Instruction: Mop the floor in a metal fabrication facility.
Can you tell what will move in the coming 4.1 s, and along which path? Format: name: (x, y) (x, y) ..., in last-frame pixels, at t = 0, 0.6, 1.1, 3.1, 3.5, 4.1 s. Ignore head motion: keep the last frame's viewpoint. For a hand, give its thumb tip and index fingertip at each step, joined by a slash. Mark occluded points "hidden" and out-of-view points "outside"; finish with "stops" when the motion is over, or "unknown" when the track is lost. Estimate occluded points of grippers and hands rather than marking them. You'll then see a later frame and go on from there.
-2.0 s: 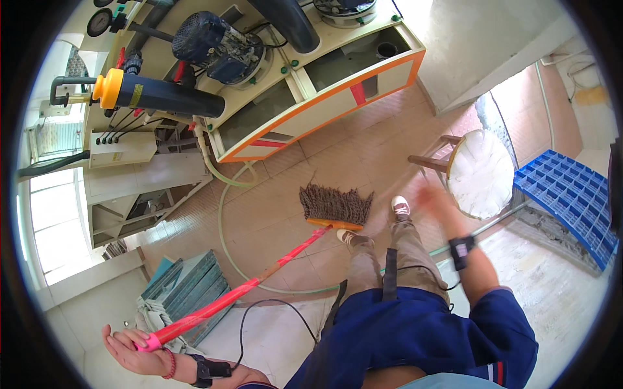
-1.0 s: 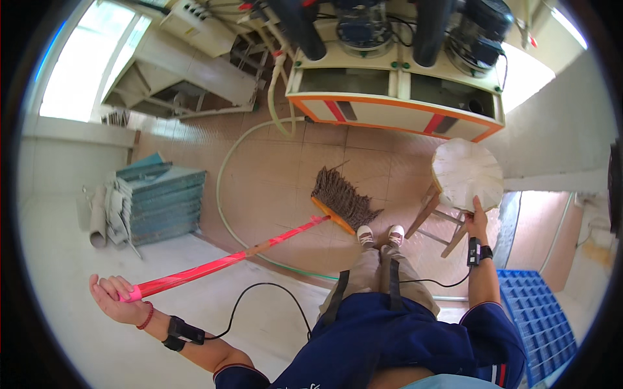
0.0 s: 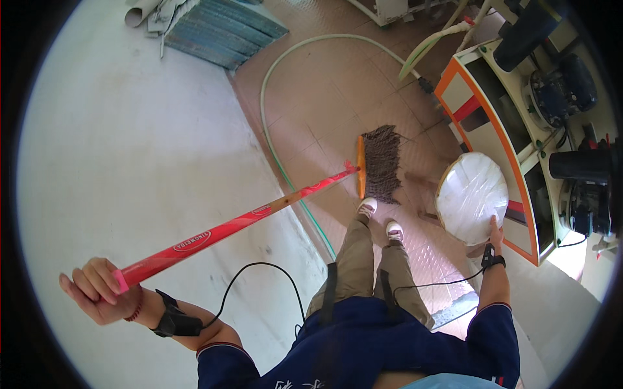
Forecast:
red-handled string mop: (297, 195) (265, 321) (320, 301) (374, 321) (384, 320) (364, 233)
left hand: (72, 287)/(67, 278) outside outside outside outside (381, 348)/(376, 353)
right hand: (492, 218)/(489, 221) (356, 226)/(357, 233) (343, 252)/(347, 254) (392, 352)/(402, 356) (397, 343)/(398, 342) (372, 225)/(367, 221)

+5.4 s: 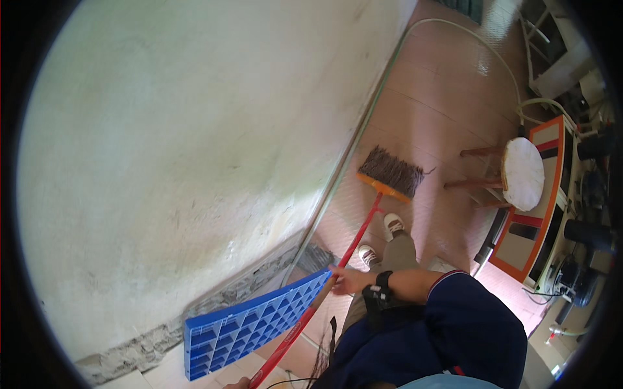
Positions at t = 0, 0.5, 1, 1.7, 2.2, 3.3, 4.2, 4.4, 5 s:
red-handled string mop: (346, 258) (349, 260) (398, 160) (360, 234) (324, 331) (383, 230) (314, 349) (305, 361) (315, 377)
left hand: outside/(249, 387) outside (355, 270)/(352, 270) (320, 347)/(313, 344) outside (323, 333)/(321, 324) outside outside outside
right hand: (332, 267)/(331, 279) (338, 272)/(340, 272) (398, 161)/(400, 165) (359, 253)/(362, 250) (314, 357)/(319, 363) (390, 212)/(389, 212) (295, 365)/(300, 370) (302, 348)/(304, 352) (331, 341)/(335, 347)

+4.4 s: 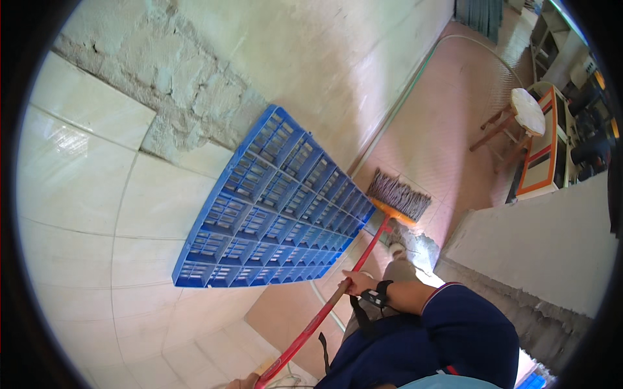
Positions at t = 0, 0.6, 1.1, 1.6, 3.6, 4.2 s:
red-handled string mop: (357, 267) (395, 245) (475, 182) (463, 212) (357, 272) (234, 301)
blue plastic grid pallet: (273, 214) (273, 214) (273, 214) (273, 220) (208, 321) (202, 324)
left hand: outside/(260, 381) (239, 360)/(239, 361) (215, 303)/(193, 292) (204, 265)/(183, 252) (168, 365)/(162, 361) (165, 356)/(152, 356)
right hand: (344, 271)/(343, 279) (395, 230)/(399, 240) (483, 174)/(483, 174) (472, 201)/(464, 199) (344, 274)/(347, 274) (211, 306)/(209, 307)

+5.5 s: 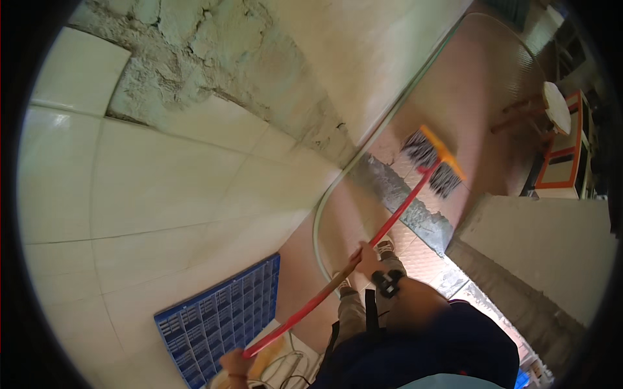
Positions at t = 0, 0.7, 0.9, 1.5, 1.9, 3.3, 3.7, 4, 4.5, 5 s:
red-handled string mop: (370, 245) (380, 214) (363, 247) (354, 277) (356, 288) (327, 288) (342, 284) (387, 243) (430, 240) (374, 301)
left hand: (255, 353)/(243, 354) (332, 326)/(325, 324) (311, 380)/(303, 376) outside outside outside outside (235, 388)/(230, 383) (332, 344)/(326, 336) (261, 380)/(260, 372)
right hand: (357, 250)/(358, 250) (378, 213)/(378, 219) (354, 259)/(354, 263) (348, 276)/(350, 280) (335, 303)/(340, 307) (314, 293)/(315, 295) (325, 290)/(326, 292) (374, 253)/(373, 254) (423, 233)/(418, 238) (366, 286)/(363, 286)

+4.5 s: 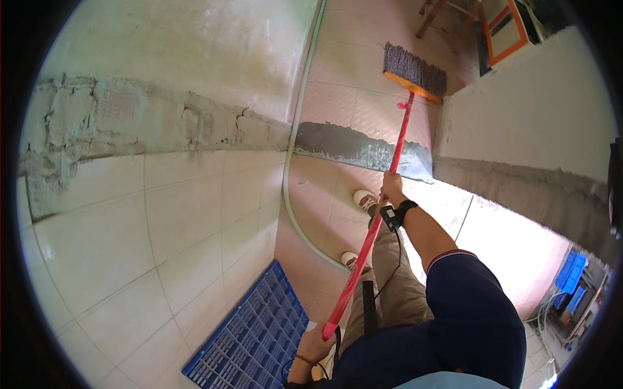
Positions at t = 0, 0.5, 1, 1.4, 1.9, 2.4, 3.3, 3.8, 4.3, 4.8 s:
red-handled string mop: (391, 175) (366, 269) (322, 318) (302, 336) (305, 232) (306, 274) (317, 250) (379, 270) (366, 310) (325, 341)
left hand: (336, 335)/(328, 329) outside/(291, 388) outside outside (293, 386)/(284, 378) outside (109, 388)/outside (117, 347)/(141, 357) (109, 344)/(132, 353) unknown
right hand: (387, 171)/(385, 179) (358, 254)/(357, 256) (318, 303)/(319, 302) (291, 328)/(290, 331) (308, 220)/(309, 227) (301, 271)/(302, 274) (304, 230)/(304, 232) (371, 232)/(367, 236) (368, 265)/(369, 267) (339, 257)/(350, 276)

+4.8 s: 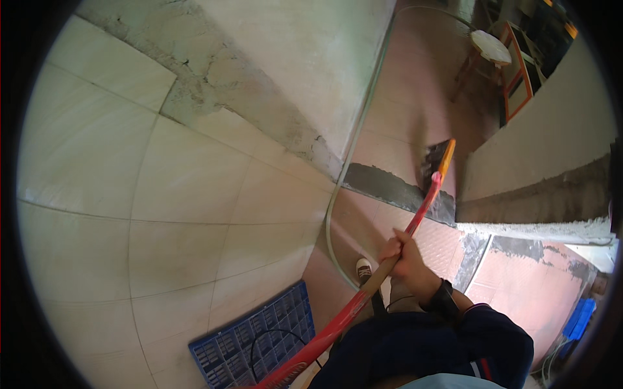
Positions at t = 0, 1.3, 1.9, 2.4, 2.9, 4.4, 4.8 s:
red-handled string mop: (405, 236) (346, 243) (339, 260) (328, 290) (324, 350) (333, 345) (325, 354)
left hand: outside (301, 371)/(289, 374) outside outside outside outside outside
right hand: (396, 229)/(402, 243) (313, 317)/(313, 318) (337, 262)/(336, 266) (331, 279)/(331, 284) (323, 341)/(322, 343) (319, 325)/(316, 325) (309, 333)/(307, 334)

